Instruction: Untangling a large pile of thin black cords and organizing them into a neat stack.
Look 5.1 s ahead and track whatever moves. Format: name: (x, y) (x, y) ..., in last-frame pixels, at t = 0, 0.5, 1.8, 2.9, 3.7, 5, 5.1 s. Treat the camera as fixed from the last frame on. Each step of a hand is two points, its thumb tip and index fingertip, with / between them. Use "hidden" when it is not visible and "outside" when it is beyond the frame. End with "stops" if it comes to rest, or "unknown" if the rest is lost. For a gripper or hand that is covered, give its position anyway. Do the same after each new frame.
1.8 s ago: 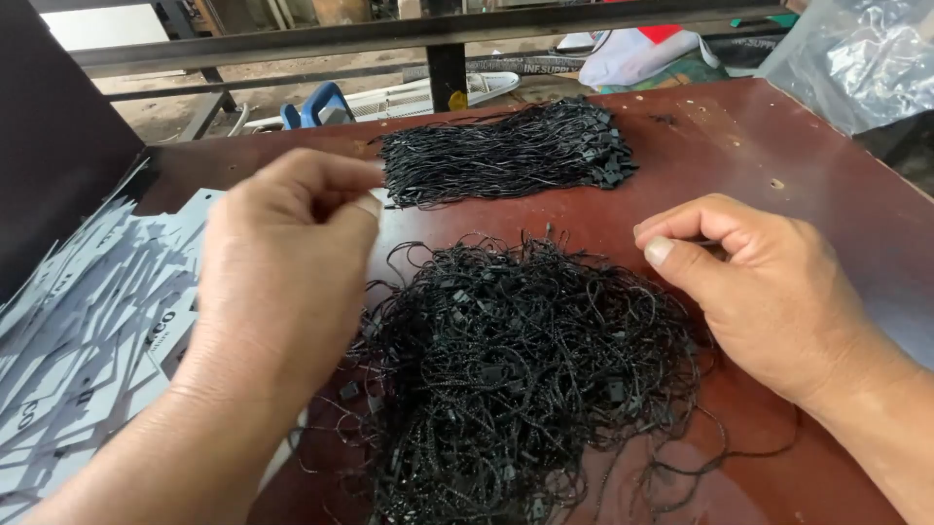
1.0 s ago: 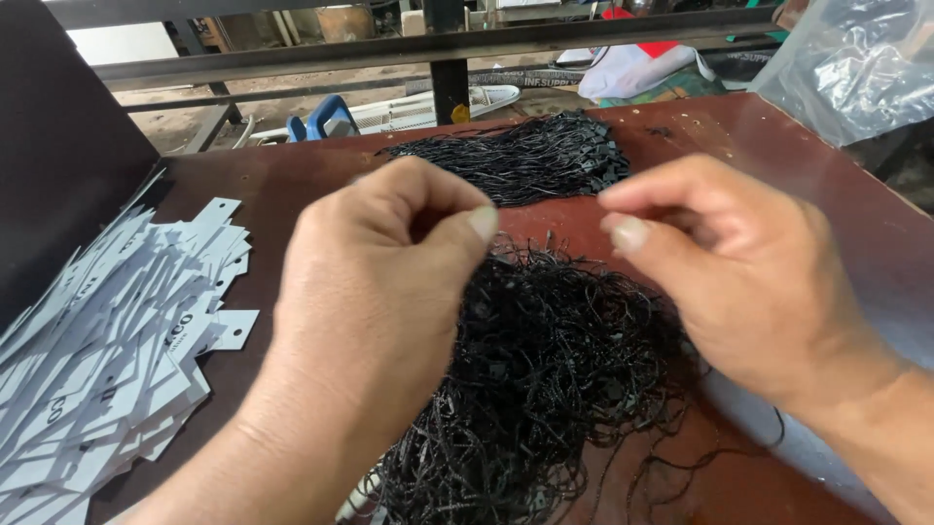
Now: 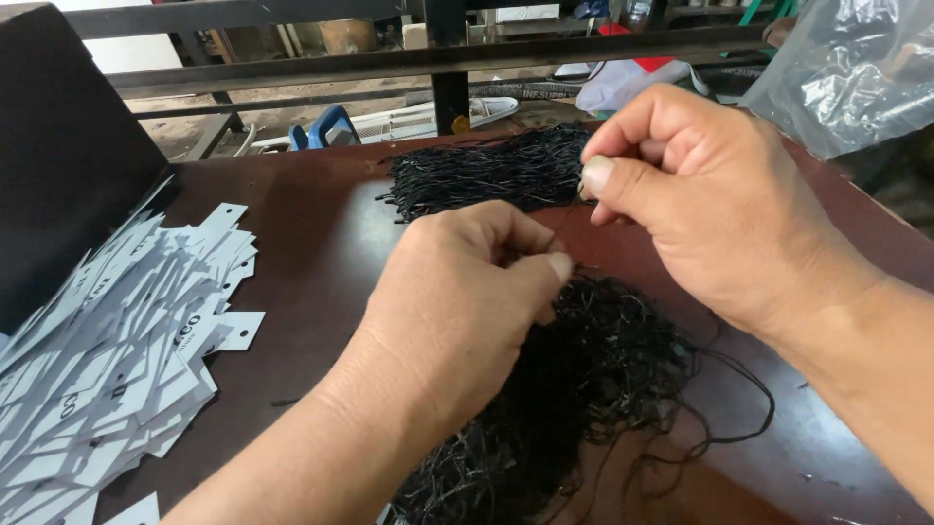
thin black cord: (565, 222) (576, 232) (575, 230) (580, 273) (513, 201) (503, 140) hidden
left hand: (553, 265)/(562, 278) (496, 243)/(487, 271) (504, 214)/(522, 244) (495, 321)/(482, 352) (382, 200)/(374, 229) (385, 173)/(401, 162) (367, 174)/(386, 163)
right hand: (588, 174)/(590, 173) (661, 199)/(658, 207) (636, 261)/(628, 258) (689, 221)/(683, 225) (650, 194)/(653, 192) (618, 122)/(612, 124) (640, 116)/(632, 108)

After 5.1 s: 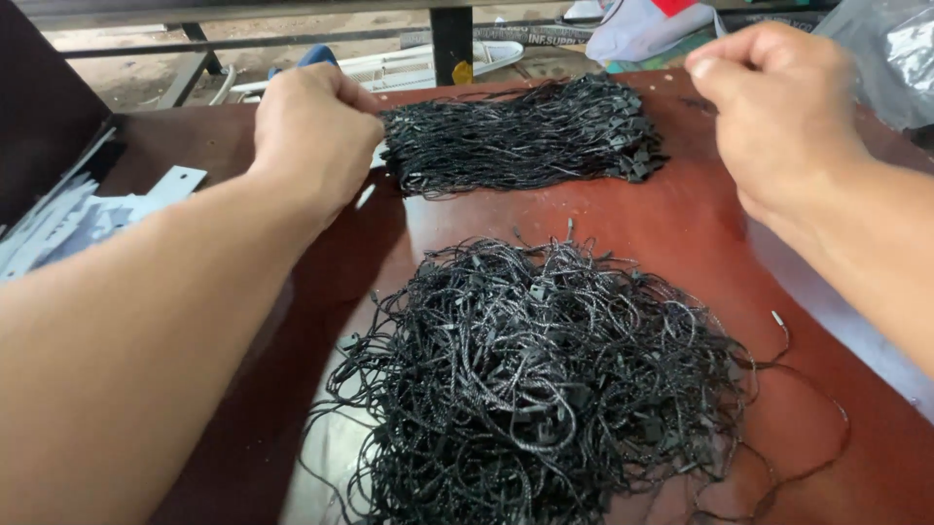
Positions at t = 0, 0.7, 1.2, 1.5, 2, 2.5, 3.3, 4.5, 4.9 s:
thin black cord: hidden hidden (474, 229) (619, 267) (676, 224) (615, 218) (527, 177) hidden hidden
left hand: (354, 136)/(378, 124) (413, 279)/(426, 282) (488, 156)/(535, 153) (619, 243)/(579, 238) (642, 296)/(621, 333) (497, 209)/(507, 265) (360, 199)/(362, 225) (343, 137)/(371, 143) (439, 276)/(468, 261)
right hand: (701, 72)/(691, 61) (691, 267)/(665, 267) (700, 241)/(676, 212) (604, 252)/(592, 233) (729, 126)/(717, 160) (722, 230)/(723, 208) (696, 153)/(696, 158) (697, 95)/(692, 74) (665, 224)/(645, 221)

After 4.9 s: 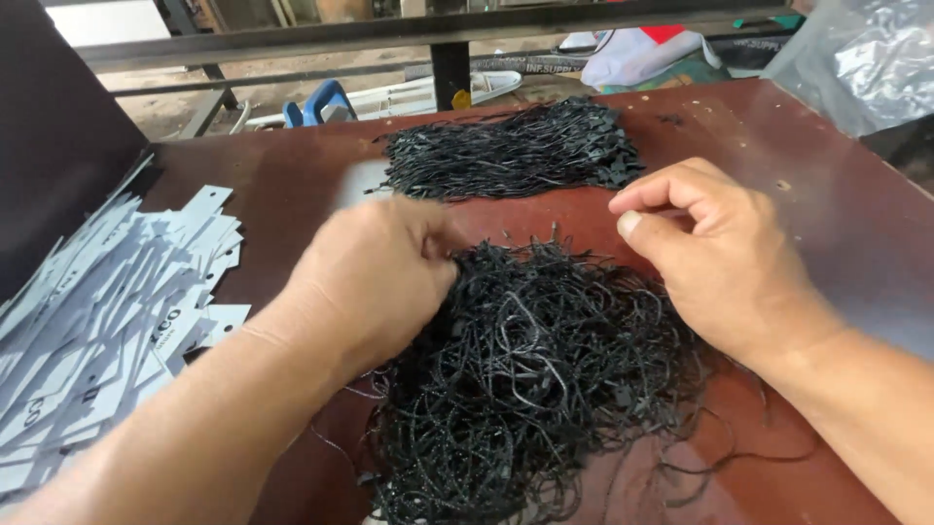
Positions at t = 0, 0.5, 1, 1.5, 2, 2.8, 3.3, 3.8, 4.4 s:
thin black cord: hidden (496, 203) (520, 227) (581, 240) (540, 264) (578, 277) hidden hidden hidden
left hand: (435, 270)/(461, 259) (473, 179)/(473, 197) (434, 244)/(455, 244) (523, 276)/(527, 282) (524, 266)/(526, 281) (526, 277)/(525, 294) (530, 286)/(530, 291) (533, 289)/(530, 294) (603, 298)/(548, 150)
right hand: (632, 222)/(616, 220) (593, 189)/(569, 179) (581, 215)/(582, 217) (633, 217)/(630, 213) (539, 275)/(537, 271) (630, 288)/(629, 295) (633, 299)/(610, 272) (625, 306)/(616, 293) (643, 274)/(639, 286)

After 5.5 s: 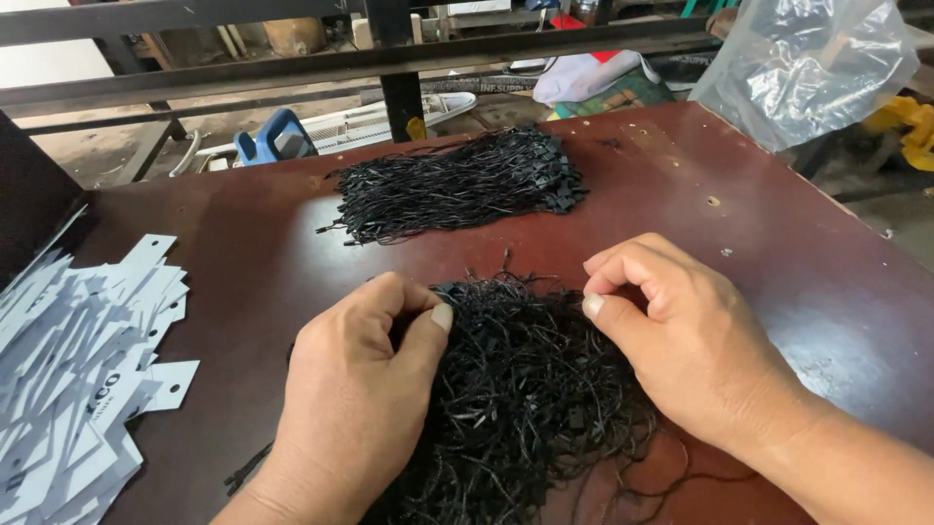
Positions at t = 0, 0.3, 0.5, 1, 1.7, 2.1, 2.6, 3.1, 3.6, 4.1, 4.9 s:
thin black cord: hidden (546, 276) (541, 275) (530, 270) (515, 265) (510, 284) (512, 280) (505, 249) (464, 178) (462, 160) hidden
left hand: (437, 314)/(436, 336) (489, 249)/(470, 302) (453, 326)/(438, 347) (438, 252)/(422, 321) (377, 300)/(375, 339) (359, 308)/(369, 341) (362, 292)/(350, 361) (353, 266)/(350, 322) (332, 193)/(339, 222) (347, 183)/(353, 195) (326, 188)/(337, 179)
right hand: (600, 298)/(600, 316) (620, 287)/(614, 303) (617, 287)/(613, 300) (621, 284)/(617, 298) (662, 235)/(652, 243) (647, 268)/(641, 276) (657, 256)/(643, 265) (658, 220)/(650, 219) (592, 152)/(591, 152) (563, 140)/(568, 141) (595, 148)/(589, 137)

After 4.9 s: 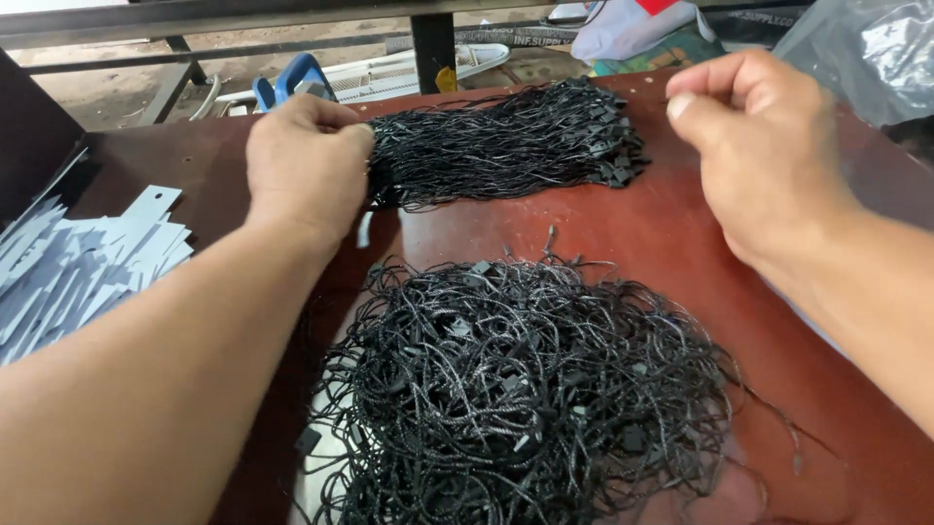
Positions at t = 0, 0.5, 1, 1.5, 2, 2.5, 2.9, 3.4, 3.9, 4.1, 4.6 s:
left hand: (353, 141)/(367, 131) (468, 256)/(480, 272) (463, 238)/(464, 259) (453, 260)/(460, 264) (455, 270)/(466, 280) (462, 269)/(466, 283) (460, 270)/(468, 283) (455, 264)/(470, 280) (455, 265)/(463, 281) (458, 258)/(451, 266) (558, 253)/(569, 260)
right hand: (680, 107)/(674, 93) (634, 245)/(619, 220) (632, 251)/(617, 238) (641, 237)/(624, 234) (643, 234)/(626, 234) (645, 237)/(629, 242) (646, 236)/(629, 243) (647, 237)/(631, 243) (644, 241)/(631, 240) (639, 253)/(629, 234) (600, 286)/(560, 258)

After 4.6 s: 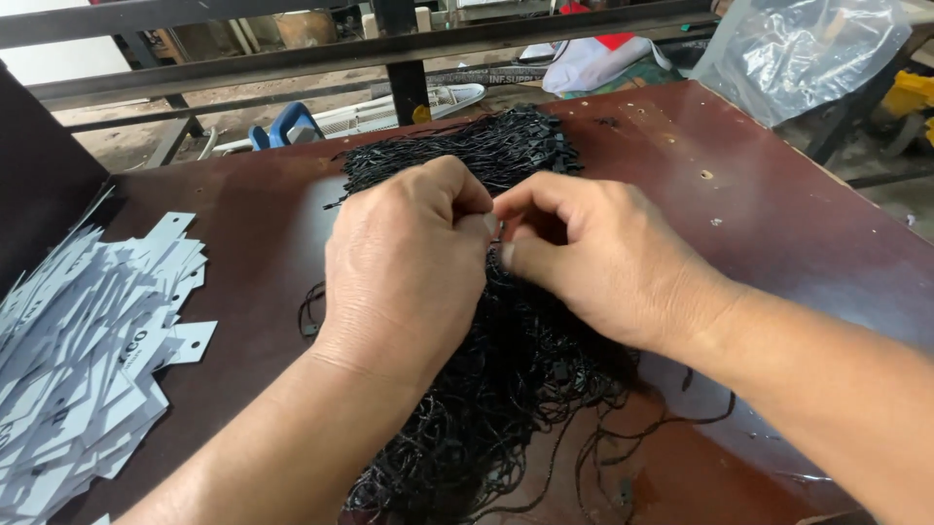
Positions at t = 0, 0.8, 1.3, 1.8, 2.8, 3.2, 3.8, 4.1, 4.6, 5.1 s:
thin black cord: (498, 238) (500, 257) (507, 257) (511, 257) (520, 191) (539, 129) (505, 206) (486, 208) (465, 144) (455, 130)
left hand: (475, 222)/(484, 228) (480, 266)/(506, 247) (504, 268)/(493, 280) (501, 271)/(499, 281) (511, 193)/(509, 220) (474, 146)/(440, 201) (384, 219)/(369, 269) (361, 238)/(365, 258) (356, 162)/(344, 188) (353, 152)/(349, 164)
right hand: (513, 248)/(486, 233) (506, 243)/(490, 247) (515, 240)/(503, 242) (518, 229)/(492, 242) (516, 252)/(474, 175) (606, 128)/(586, 151) (630, 190)/(598, 185) (624, 183)/(597, 175) (578, 117)/(580, 121) (552, 110)/(554, 107)

